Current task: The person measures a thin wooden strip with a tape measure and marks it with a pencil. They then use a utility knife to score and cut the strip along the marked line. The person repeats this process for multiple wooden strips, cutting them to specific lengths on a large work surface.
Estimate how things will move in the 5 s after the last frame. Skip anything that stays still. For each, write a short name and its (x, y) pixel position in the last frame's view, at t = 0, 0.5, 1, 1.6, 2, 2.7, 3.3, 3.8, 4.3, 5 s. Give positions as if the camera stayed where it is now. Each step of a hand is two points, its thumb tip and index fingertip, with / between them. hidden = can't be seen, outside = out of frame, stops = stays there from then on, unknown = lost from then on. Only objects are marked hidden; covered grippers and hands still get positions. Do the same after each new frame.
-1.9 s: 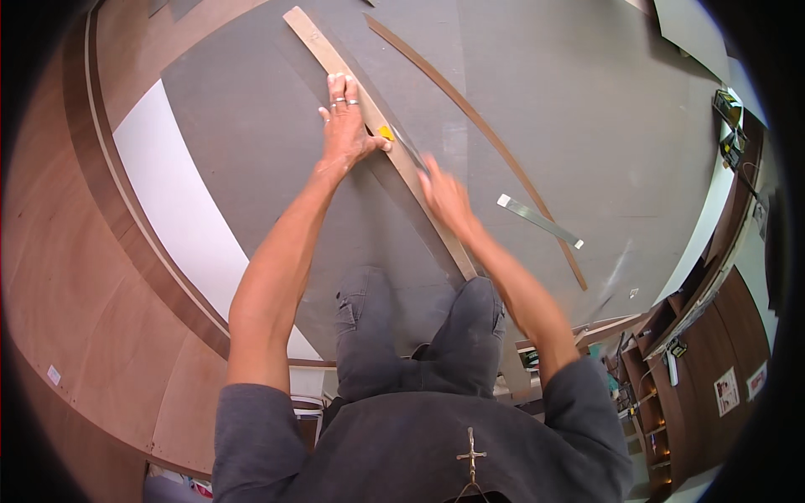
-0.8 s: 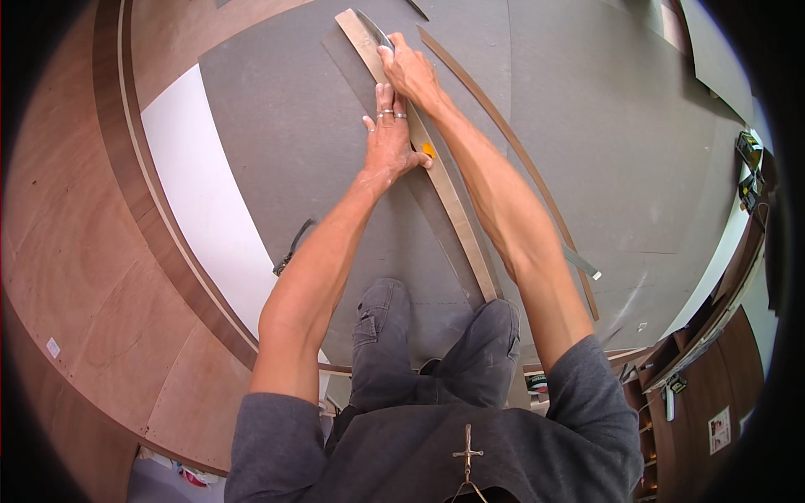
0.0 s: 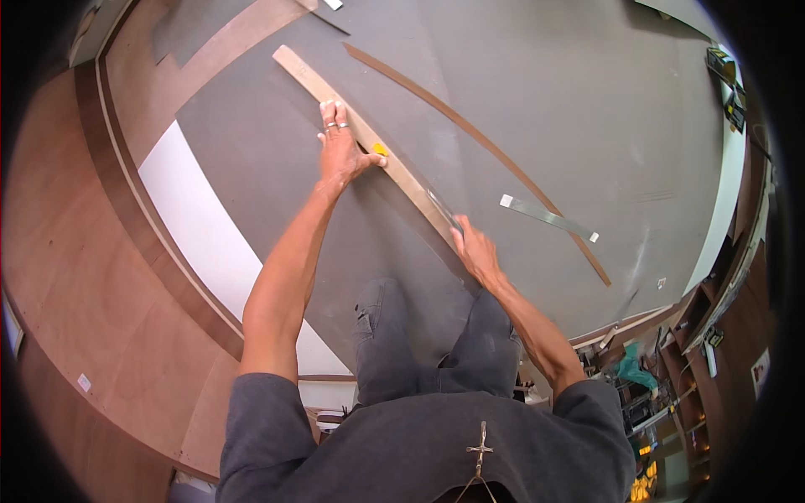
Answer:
gray scoring knife: (449, 216) (324, 58) (320, 61) (456, 219) (380, 97) (327, 63) (451, 214) (479, 99) (493, 110) (493, 110)
light wooden straightedge with yellow tab: (387, 161) (390, 159) (390, 158) (393, 159) (391, 157) (392, 159) (392, 161) (389, 159) (319, 81) (408, 182)
left hand: (384, 160)/(341, 100) (388, 163)/(345, 97) (390, 163)/(345, 98) (390, 161)/(345, 101) (388, 159)/(346, 100) (392, 162)/(347, 98) (390, 161)/(346, 102) (388, 161)/(346, 102) (385, 134)/(349, 100) (394, 149)/(358, 106)
right hand: (453, 229)/(457, 218) (322, 68)/(332, 61) (318, 70)/(328, 64) (458, 234)/(461, 221) (384, 113)/(388, 100) (323, 73)/(334, 63) (449, 221)/(452, 206) (459, 120)/(468, 96) (339, 102)/(356, 79) (296, 70)/(315, 35)

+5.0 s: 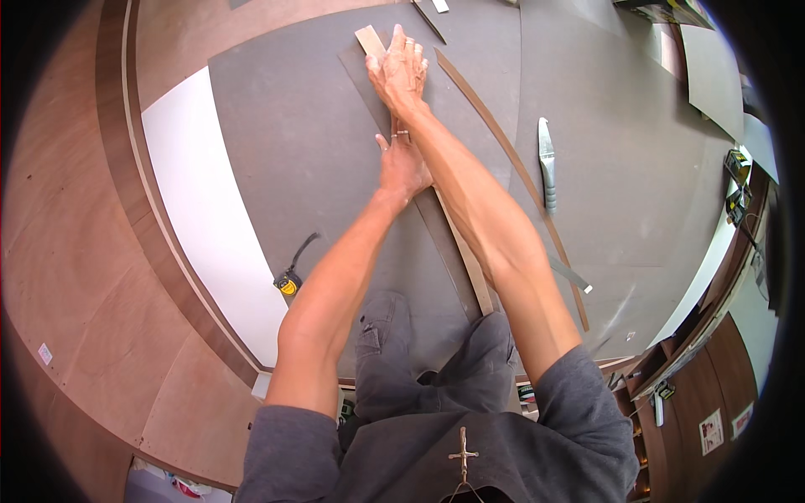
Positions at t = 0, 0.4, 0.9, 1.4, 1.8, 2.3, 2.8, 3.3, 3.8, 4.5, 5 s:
gray scoring knife: (547, 163) (547, 163) (547, 163) (547, 163) (547, 163) (547, 163) (547, 163) (547, 163) (547, 163) (540, 144) (399, 59)
light wooden straightedge with yellow tab: (447, 207) (450, 209) (447, 184) (443, 179) (442, 172) (439, 170) (438, 172) (438, 173) (436, 174) (439, 191) (440, 187)
left hand: (440, 171)/(416, 116) (437, 171)/(416, 114) (443, 181)/(421, 111) (436, 176)/(414, 105) (433, 164)/(419, 100) (425, 163)/(441, 111) (423, 169)/(441, 109) (426, 154)/(414, 86) (347, 13)/(333, 9) (354, 33)/(339, 15) (357, 36)/(341, 16)
right hand: (367, 58)/(399, 28) (370, 60)/(393, 32) (430, 91)/(449, 68) (437, 194)/(467, 170) (434, 182)/(462, 160) (432, 184)/(456, 163) (433, 187)/(456, 166) (441, 182)/(451, 174) (443, 183)/(451, 178) (529, 154)/(539, 142) (402, 74)/(410, 72)

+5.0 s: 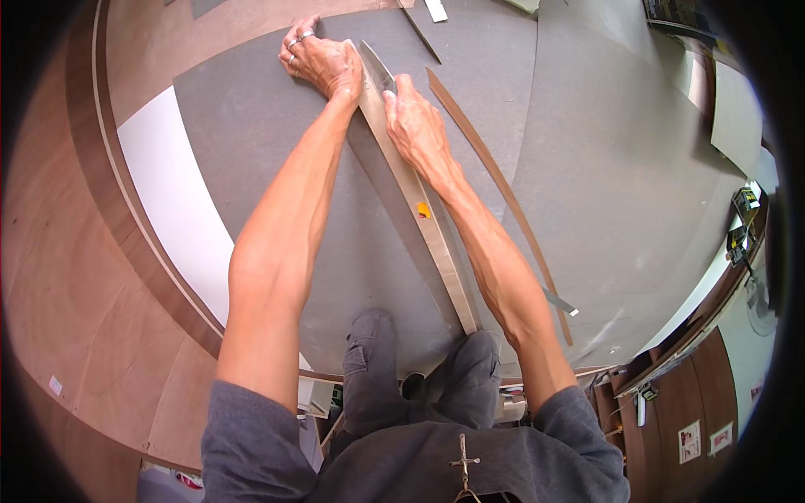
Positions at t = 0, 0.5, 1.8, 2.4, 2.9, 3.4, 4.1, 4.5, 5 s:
gray scoring knife: (385, 78) (382, 74) (425, 177) (550, 172) stops
light wooden straightedge with yellow tab: (426, 221) (428, 221) (426, 219) (427, 221) (390, 132) (391, 138) (429, 222) (430, 224) (449, 237)
left hand: (337, 43)/(318, 19) (349, 39)/(322, 20) (338, 40)/(301, 26) (338, 41)/(306, 26) (336, 43)/(322, 24) (344, 41)/(323, 25) (332, 33)/(309, 18) (323, 19)/(301, 10) (433, 233)/(436, 221)
right hand: (387, 96)/(398, 91) (385, 94)/(393, 90) (430, 203)/(439, 195) (483, 157)/(505, 130) (376, 136)/(413, 109) (396, 138)/(427, 113) (426, 251)/(456, 234) (443, 284)/(467, 281) (450, 272)/(468, 275)

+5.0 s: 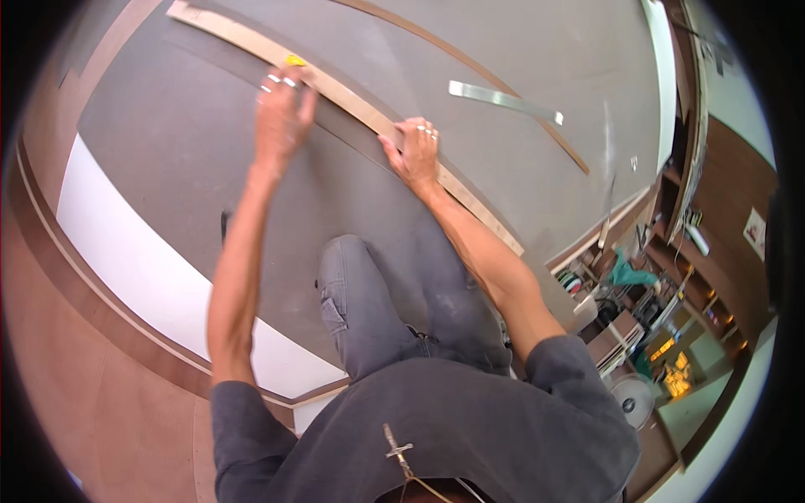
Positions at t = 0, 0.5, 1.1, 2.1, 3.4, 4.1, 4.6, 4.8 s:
gray scoring knife: outside outside outside outside (294, 54) (433, 178) (275, 58) (273, 56)
light wooden straightedge with yellow tab: (350, 102) (373, 123) (362, 124) (297, 96) (252, 63) (267, 74) (248, 67) (249, 63)
left hand: (313, 88)/(306, 73) (352, 114)/(333, 101) (341, 116)/(321, 102) (287, 85)/(243, 69) (323, 110)/(259, 66) (327, 109)/(261, 65) (309, 97)/(255, 68) (308, 97)/(257, 66)
right hand: (382, 140)/(399, 127) (439, 180)/(463, 160) (449, 202)/(467, 176) (392, 151)/(412, 121) (301, 66)/(311, 58) (442, 190)/(444, 179) (284, 73)/(293, 64) (284, 74)/(291, 64)

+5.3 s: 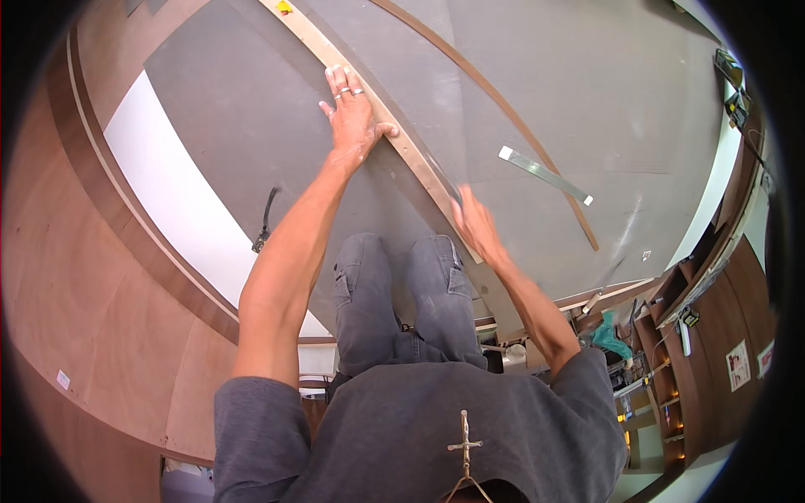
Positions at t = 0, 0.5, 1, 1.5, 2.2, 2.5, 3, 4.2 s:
gray scoring knife: (453, 191) (391, 100) (424, 138) (423, 145) (356, 50) (443, 180) (371, 67) (528, 131)
light wooden straightedge with yellow tab: (346, 69) (348, 71) (349, 71) (350, 72) (343, 59) (350, 71) (347, 61) (335, 47)
left hand: (396, 133)/(350, 72) (395, 129)/(351, 68) (397, 130)/(351, 69) (398, 131)/(354, 70) (397, 129)/(354, 65) (400, 132)/(354, 69) (397, 130)/(356, 66) (398, 106)/(358, 66)
right hand: (454, 204)/(460, 194) (395, 119)/(403, 109) (425, 154)/(433, 144) (428, 163)/(433, 143) (360, 68)/(371, 63) (444, 194)/(451, 183) (374, 80)/(386, 74) (341, 48)/(361, 21)

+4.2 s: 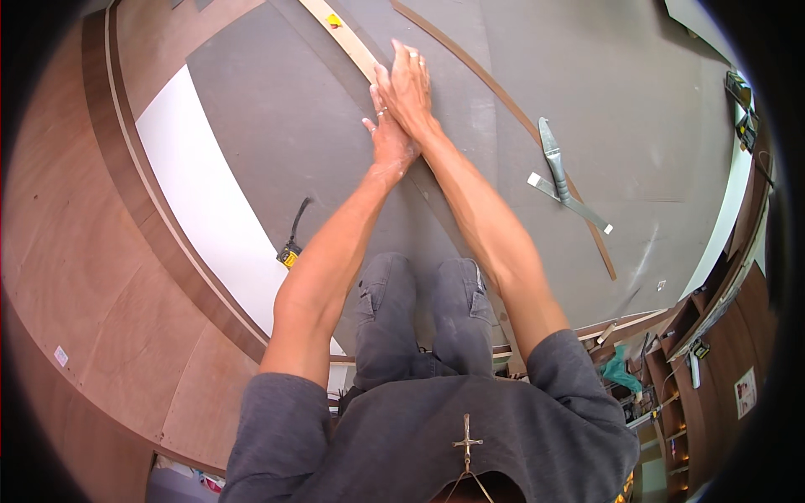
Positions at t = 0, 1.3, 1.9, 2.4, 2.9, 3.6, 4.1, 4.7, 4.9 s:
gray scoring knife: (552, 157) (552, 157) (552, 157) (552, 157) (552, 157) (552, 153) (551, 150) (427, 118) (424, 111)
light wooden straightedge with yellow tab: (371, 68) (374, 77) (383, 85) (383, 88) (384, 90) (388, 93) (403, 116) (403, 111) (405, 108)
thin gray-brown laminate offcut: hidden (364, 44) (374, 53) (384, 67) (386, 72) (520, 79) (577, 131) stops
left hand: (429, 130)/(392, 88) (431, 135)/(400, 90) (432, 154)/(390, 92) unknown
right hand: (377, 69)/(397, 45) (365, 81)/(387, 51) (371, 81)/(393, 59) (389, 81)/(401, 81) (407, 85)/(413, 76) (541, 114)/(541, 108) (549, 165)/(565, 155) (427, 128)/(435, 122) (424, 117)/(432, 115)

